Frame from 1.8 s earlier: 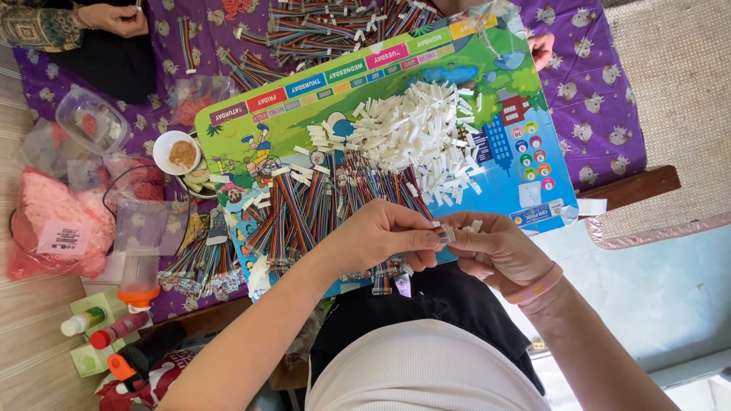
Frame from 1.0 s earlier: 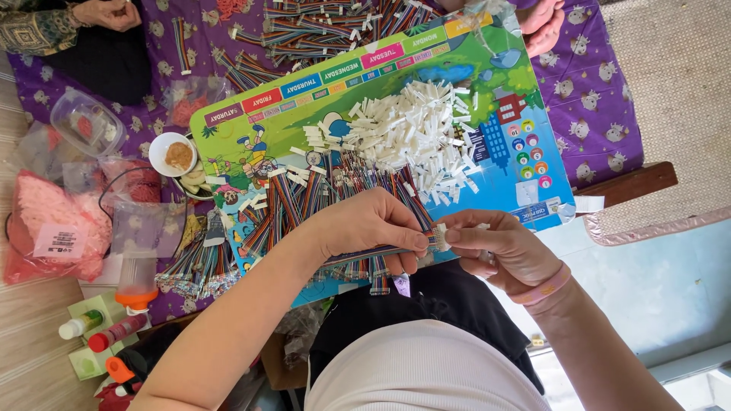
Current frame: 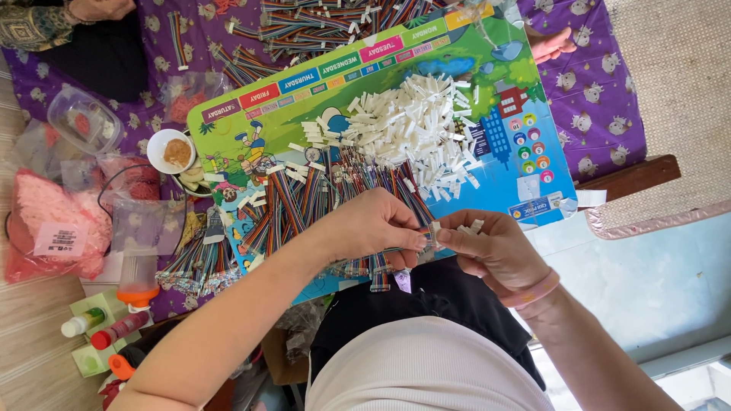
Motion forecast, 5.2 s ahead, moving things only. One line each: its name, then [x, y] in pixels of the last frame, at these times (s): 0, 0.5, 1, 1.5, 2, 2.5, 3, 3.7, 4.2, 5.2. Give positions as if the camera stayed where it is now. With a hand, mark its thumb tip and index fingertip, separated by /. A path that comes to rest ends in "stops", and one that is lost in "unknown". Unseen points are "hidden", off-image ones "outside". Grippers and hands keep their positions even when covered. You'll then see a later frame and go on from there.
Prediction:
multicolored ribbon cable: [383, 252] [409, 242] [407, 231] [393, 240] [294, 225] hidden hidden hidden hidden hidden
multicolored ribbon cable: hidden hidden hidden hidden hidden [390, 200] [412, 186] [400, 191] [402, 204] [397, 248]
handful of white plastic connectors: [471, 229] [462, 237] [462, 229] [442, 235] [437, 235] [432, 234] [444, 234] [454, 236] [451, 256] hidden
small white plastic connector: [435, 231] [428, 234] [430, 224] [414, 235] [294, 178] hidden hidden hidden hidden hidden
left hand: [423, 246]/[423, 256] [410, 250]/[414, 265] [417, 241]/[420, 258] [407, 244]/[406, 267] [314, 198]/[307, 183] [401, 235]/[403, 233] [436, 224]/[443, 217] [423, 202]/[431, 196] [382, 143]/[395, 141] [435, 217]/[437, 216]
right hand: [437, 235]/[435, 233] [429, 246]/[427, 240] [431, 232]/[430, 229] [412, 243]/[414, 240] [404, 246]/[414, 245] [403, 244]/[412, 248] [425, 243]/[440, 255] [428, 242]/[443, 259] [424, 265]/[426, 275] [437, 187]/[431, 191]

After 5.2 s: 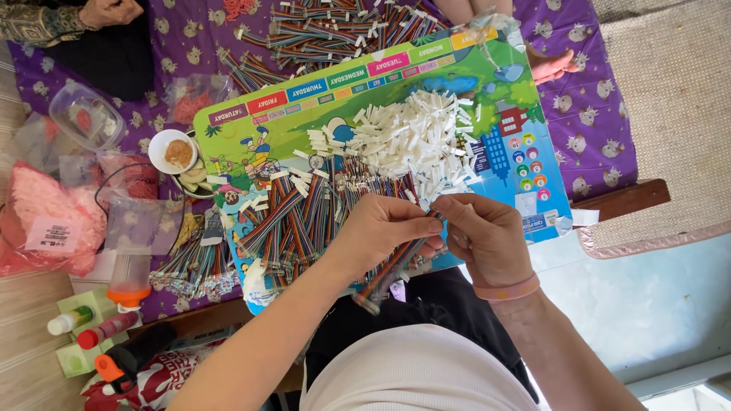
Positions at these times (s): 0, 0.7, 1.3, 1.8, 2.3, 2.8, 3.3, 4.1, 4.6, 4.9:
multicolored ribbon cable: [400, 257] [385, 256] [379, 266] [378, 272] [369, 264] [366, 264] [369, 267] [403, 245] [404, 239] [401, 234]
handful of white plastic connectors: hidden [466, 242] [474, 261] [481, 279] [481, 272] [479, 273] hidden hidden hidden hidden
small white plastic connector: hidden [445, 210] [439, 240] [441, 248] [439, 251] [435, 251] [435, 247] [434, 237] [430, 234] [425, 228]
left hand: [439, 228]/[440, 228] [421, 235]/[429, 233] [434, 255]/[439, 256] [437, 263]/[441, 264] [425, 266]/[426, 269] [421, 262]/[424, 267] [422, 263]/[422, 267] [414, 252]/[419, 269] [417, 246]/[419, 268] [412, 236]/[408, 252]
right hand: [441, 199]/[434, 202] [450, 220]/[434, 208] [432, 242]/[421, 236] [439, 258]/[425, 244] [448, 259]/[434, 241] [446, 258]/[432, 241] [442, 257]/[433, 245] [433, 246]/[432, 239] [429, 242]/[427, 238] [424, 238]/[422, 233]

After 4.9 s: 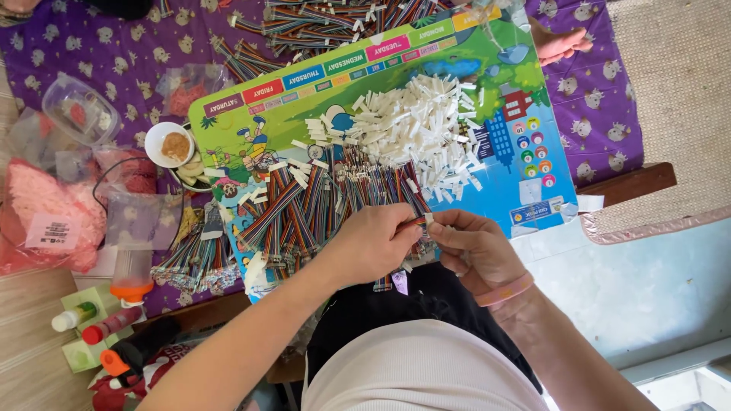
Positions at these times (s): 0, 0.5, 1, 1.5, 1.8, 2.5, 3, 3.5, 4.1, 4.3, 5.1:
multicolored ribbon cable: [404, 225] [390, 232] [291, 230] hidden hidden hidden hidden hidden hidden hidden hidden
multicolored ribbon cable: hidden hidden hidden hidden [375, 217] [423, 176] [409, 190] [405, 206] [401, 249] [400, 251] [391, 250]
small white plastic connector: [428, 218] [417, 231] [301, 169] hidden hidden hidden hidden hidden hidden hidden hidden
left hand: [416, 227]/[411, 243] [399, 231]/[397, 247] [303, 183]/[306, 181] [366, 244]/[353, 256] [383, 228]/[371, 250] [435, 227]/[445, 231] [427, 194]/[439, 190] [407, 142]/[417, 141] [437, 218]/[443, 215] [437, 218]/[443, 214] [427, 225]/[433, 229]
right hand: [428, 229]/[425, 224] [420, 240]/[415, 232] [417, 219]/[418, 232] [390, 252]/[395, 257] [389, 248]/[388, 264] [426, 237]/[440, 260] [424, 243]/[441, 266] [426, 265]/[417, 281] [442, 191]/[435, 198] [439, 190]/[431, 198] [456, 203]/[436, 189]

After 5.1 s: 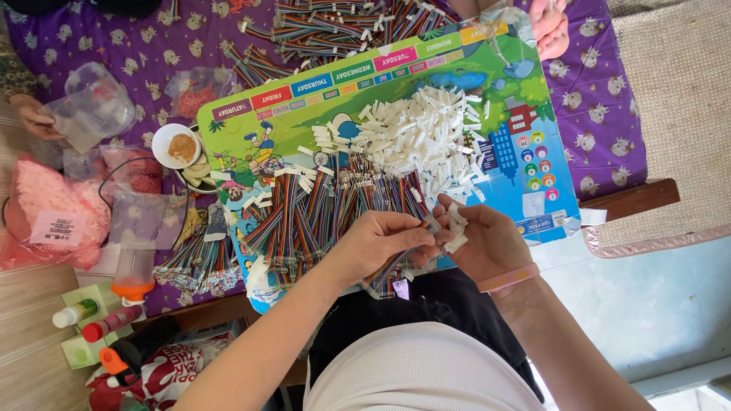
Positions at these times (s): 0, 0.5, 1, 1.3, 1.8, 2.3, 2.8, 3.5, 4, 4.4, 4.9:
multicolored ribbon cable: [394, 260] [392, 254] [386, 261] [382, 266] [371, 258] [370, 255] [368, 256] [370, 262] [404, 247] [405, 232] [312, 231]
handful of white plastic connectors: [456, 228] [456, 234] [464, 265] [470, 270] [483, 266] [483, 265] [484, 268] [457, 247] [455, 244] hidden hidden
small white plastic connector: hidden hidden [426, 224] [427, 232] [438, 244] [438, 243] [435, 238] [426, 243] [426, 240] [432, 228] [330, 187]
left hand: [430, 236]/[436, 240] [434, 226]/[440, 230] [433, 250]/[438, 250] [434, 258]/[440, 259] [425, 259]/[426, 265] [423, 257]/[422, 264] [423, 254]/[425, 260] [418, 257]/[419, 268] [414, 248]/[417, 264] [414, 235]/[414, 254] [337, 196]/[336, 199]
right hand: [460, 214]/[440, 200] [458, 205]/[433, 197] [440, 238]/[419, 226] [439, 239]/[421, 225] [448, 247]/[433, 234] [449, 247]/[434, 233] [444, 247]/[431, 232] [425, 251]/[424, 245] [427, 251]/[422, 246] [431, 239]/[428, 234] [435, 233]/[437, 241]

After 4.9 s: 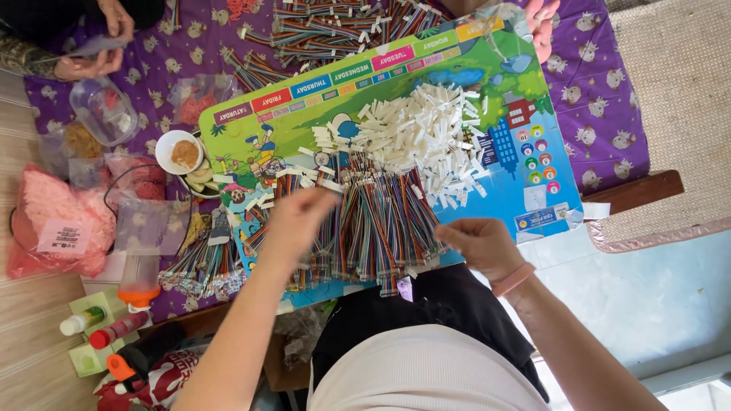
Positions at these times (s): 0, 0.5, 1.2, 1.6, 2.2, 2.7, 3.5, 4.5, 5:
multicolored ribbon cable: hidden hidden [440, 197] [443, 180] [434, 181] [419, 192] [418, 258] [408, 278] [398, 264]
handful of white plastic connectors: hidden hidden [481, 269] [477, 266] hidden hidden hidden hidden [468, 233]
left hand: [337, 193]/[336, 196] [391, 229]/[395, 228] [442, 199]/[454, 199] [455, 211]/[458, 206] [458, 216]/[464, 204] [440, 196]/[444, 202] [452, 228]/[455, 225] [448, 241]/[452, 246] [435, 235]/[440, 236]
right hand: [436, 227]/[438, 235] [411, 248]/[418, 248] [452, 230]/[459, 250] [449, 241]/[466, 265] [444, 236]/[462, 265] [438, 247]/[454, 276] [450, 198]/[452, 224] [443, 207]/[439, 217] [474, 217]/[450, 193]

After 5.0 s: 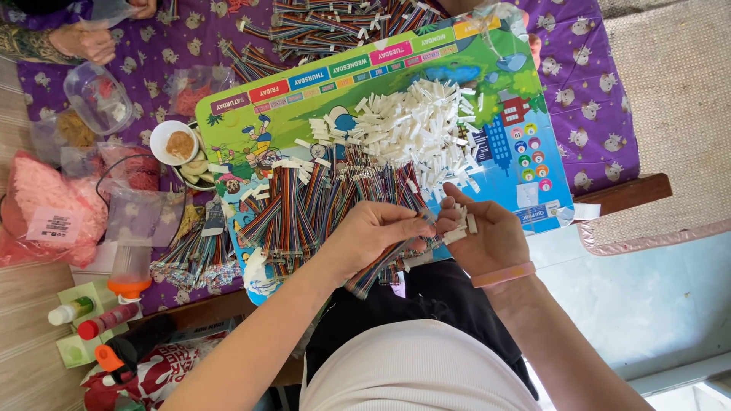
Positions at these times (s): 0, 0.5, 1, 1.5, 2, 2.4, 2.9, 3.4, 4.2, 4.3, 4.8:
multicolored ribbon cable: [391, 253] [413, 249] [386, 241] [382, 239] [383, 258] [373, 249] [365, 254] [361, 257] [408, 228] [407, 226] [399, 233]
handful of white plastic connectors: [460, 226] [461, 211] [453, 231] [467, 240] [471, 251] [481, 254] [483, 261] [464, 239] [464, 232] [462, 232] hidden
small white plastic connector: hidden hidden [435, 201] [439, 211] [442, 230] [440, 237] [435, 238] [425, 238] [433, 222] [431, 222] [419, 227]
left hand: [428, 225]/[433, 226] [455, 215]/[460, 212] [436, 225]/[436, 228] [436, 225]/[438, 228] [442, 249]/[446, 253] [429, 251]/[429, 256] [424, 252]/[427, 256] [418, 252]/[419, 257] [421, 234]/[421, 255] [415, 234]/[413, 254] [411, 236]/[408, 258]
right hand: [466, 209]/[444, 187] [459, 176]/[446, 174] [432, 196]/[419, 197] [437, 226]/[426, 212] [446, 231]/[433, 223] [452, 239]/[438, 227] [445, 242]/[433, 234] [428, 246]/[426, 240] [434, 232]/[431, 228] [431, 231]/[430, 227] [419, 236]/[418, 232]

